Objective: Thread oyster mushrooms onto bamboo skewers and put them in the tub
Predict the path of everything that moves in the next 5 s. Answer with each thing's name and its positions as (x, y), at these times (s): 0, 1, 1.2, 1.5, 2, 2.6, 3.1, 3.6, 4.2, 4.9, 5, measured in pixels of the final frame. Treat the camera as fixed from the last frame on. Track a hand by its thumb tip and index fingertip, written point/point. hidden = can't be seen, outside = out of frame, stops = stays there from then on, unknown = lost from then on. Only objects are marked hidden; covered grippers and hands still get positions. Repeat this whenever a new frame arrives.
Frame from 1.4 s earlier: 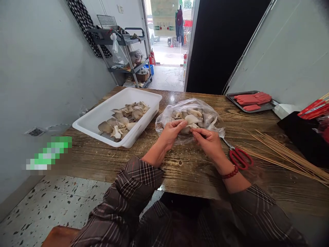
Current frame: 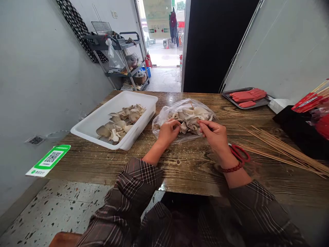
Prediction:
bamboo skewer with oyster mushrooms: (197, 117) (192, 120) (191, 120) (184, 126) (183, 127) (183, 128) (183, 127) (183, 127) (183, 127) (196, 116) (194, 117)
broad grey oyster mushroom piece: (181, 126) (176, 121) (170, 120) (163, 116) (168, 120) (168, 118) (171, 119) (175, 121) (179, 124) (193, 111) (191, 111)
left hand: (180, 127)/(182, 128) (180, 125)/(179, 122) (176, 121)/(173, 120) (169, 116)/(164, 115) (171, 118)/(166, 116) (171, 117)/(166, 117) (174, 119)/(169, 119) (180, 122)/(178, 119) (182, 122)/(181, 124) (181, 127)/(186, 125) (184, 129)/(188, 127)
right hand: (199, 123)/(196, 122) (197, 126)/(194, 124) (196, 127)/(194, 125) (190, 134)/(186, 133) (189, 134)/(186, 134) (189, 134)/(186, 134) (189, 134)/(185, 133) (187, 133)/(185, 134) (187, 134)/(185, 136) (202, 122)/(200, 121) (201, 122)/(198, 122)

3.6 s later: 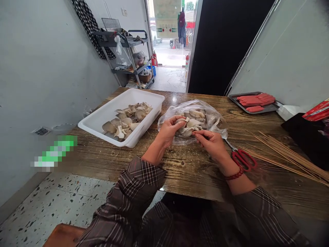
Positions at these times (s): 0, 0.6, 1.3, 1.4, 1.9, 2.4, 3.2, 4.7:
bamboo skewer with oyster mushrooms: (190, 128) (190, 127) (204, 118) (202, 118) (200, 119) (192, 127) stops
broad grey oyster mushroom piece: (182, 121) (186, 124) (201, 112) (199, 112) (197, 114) hidden hidden hidden
pale oyster mushroom piece: hidden hidden hidden hidden (185, 124) (176, 117) (175, 118) (183, 118)
left hand: (187, 123)/(185, 120) (190, 123)/(188, 125) (187, 128)/(192, 125) (190, 130)/(193, 128) (185, 129)/(186, 130) (179, 116)/(176, 116) (180, 118)/(176, 116) (185, 120)/(185, 120)
right hand: (194, 135)/(191, 135) (194, 135)/(191, 137) (210, 124)/(208, 123) (209, 124)/(206, 124) (207, 125)/(204, 125) (198, 134)/(195, 135) (198, 135)/(194, 135) (194, 135)/(191, 136)

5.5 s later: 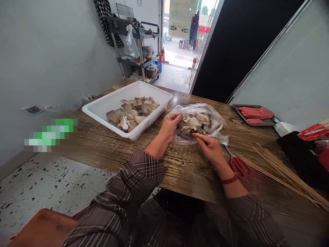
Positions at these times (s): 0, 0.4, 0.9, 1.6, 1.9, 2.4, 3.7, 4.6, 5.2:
bamboo skewer with oyster mushrooms: (190, 126) (191, 127) (194, 127) (208, 120) (208, 120) (197, 125) (193, 128) (193, 129) (204, 123)
pale oyster mushroom piece: (182, 117) (185, 118) (189, 120) hidden hidden hidden hidden hidden hidden
thin oyster mushroom piece: hidden hidden hidden hidden (181, 123) (180, 116) (185, 117) (187, 121) hidden
left hand: (187, 115)/(184, 118) (188, 118)/(185, 120) (192, 120)/(189, 123) (179, 128)/(184, 127) (177, 129)/(181, 131) (181, 118)/(181, 109) (185, 119)/(185, 117) (188, 119)/(185, 120) (183, 112)/(184, 114)
right hand: (197, 138)/(192, 135) (197, 139)/(192, 135) (198, 138)/(193, 135) (214, 130)/(209, 126) (213, 130)/(207, 126) (206, 136)/(200, 132) (201, 138)/(196, 135) (199, 139)/(195, 137) (213, 132)/(210, 129)

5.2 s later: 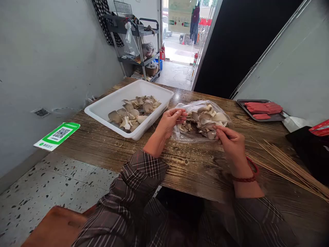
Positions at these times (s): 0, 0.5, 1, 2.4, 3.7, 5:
bamboo skewer with oyster mushrooms: (208, 121) (207, 119) (205, 119) (197, 126) stops
grey-capped oyster mushroom piece: hidden hidden (185, 119) (182, 112) (186, 112) (191, 113)
left hand: (185, 110)/(186, 112) (185, 124)/(188, 123) (184, 120)/(185, 123) (182, 110)/(179, 109) (188, 112)/(181, 111) (192, 114)/(191, 114)
right hand: (216, 130)/(213, 127) (215, 129)/(211, 126) (213, 130)/(209, 127) (206, 136)/(202, 133) (205, 136)/(200, 134) (201, 136)/(197, 135)

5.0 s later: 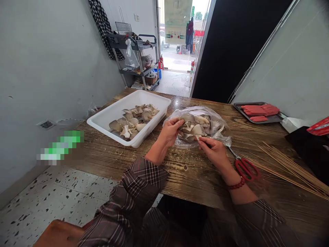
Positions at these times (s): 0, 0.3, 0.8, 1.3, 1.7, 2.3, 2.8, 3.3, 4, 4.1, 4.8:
bamboo skewer with oyster mushrooms: (193, 130) (192, 130) (193, 128) (194, 130) (212, 119) (211, 120) (210, 120) (200, 127) (196, 130) stops
grey-capped oyster mushroom piece: (187, 119) (187, 120) (189, 120) (190, 121) (210, 110) (210, 110) (209, 110) (195, 118) (191, 122) (191, 122) hidden
small oyster mushroom piece: hidden hidden hidden hidden hidden hidden (188, 130) (179, 120) (180, 120) (180, 120) (183, 122)
left hand: (187, 120)/(187, 120) (187, 121)/(185, 122) (190, 122)/(189, 123) (191, 124)/(189, 126) (185, 118)/(186, 119) (187, 136)/(189, 134) (186, 136)/(189, 135) (182, 120)/(180, 119) (183, 118)/(178, 118) (183, 118)/(179, 119) (188, 125)/(183, 125)
right hand: (198, 141)/(195, 140) (198, 141)/(194, 139) (198, 141)/(195, 144) (197, 141)/(200, 150) (214, 132)/(212, 136) (214, 131)/(210, 135) (213, 132)/(209, 134) (206, 138)/(203, 141) (202, 141)/(199, 143) stops

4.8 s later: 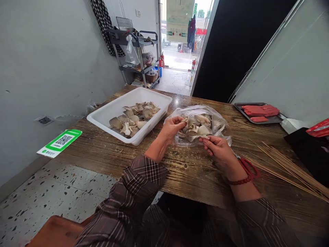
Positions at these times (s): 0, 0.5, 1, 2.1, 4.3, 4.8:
bamboo skewer with oyster mushrooms: (196, 129) (196, 130) (195, 129) (196, 128) (126, 116) (125, 117)
right hand: (202, 140)/(200, 143) (201, 141)/(199, 143) (199, 141)/(196, 141) (203, 140)/(200, 140) (131, 109)/(127, 112) (130, 117)/(120, 120)

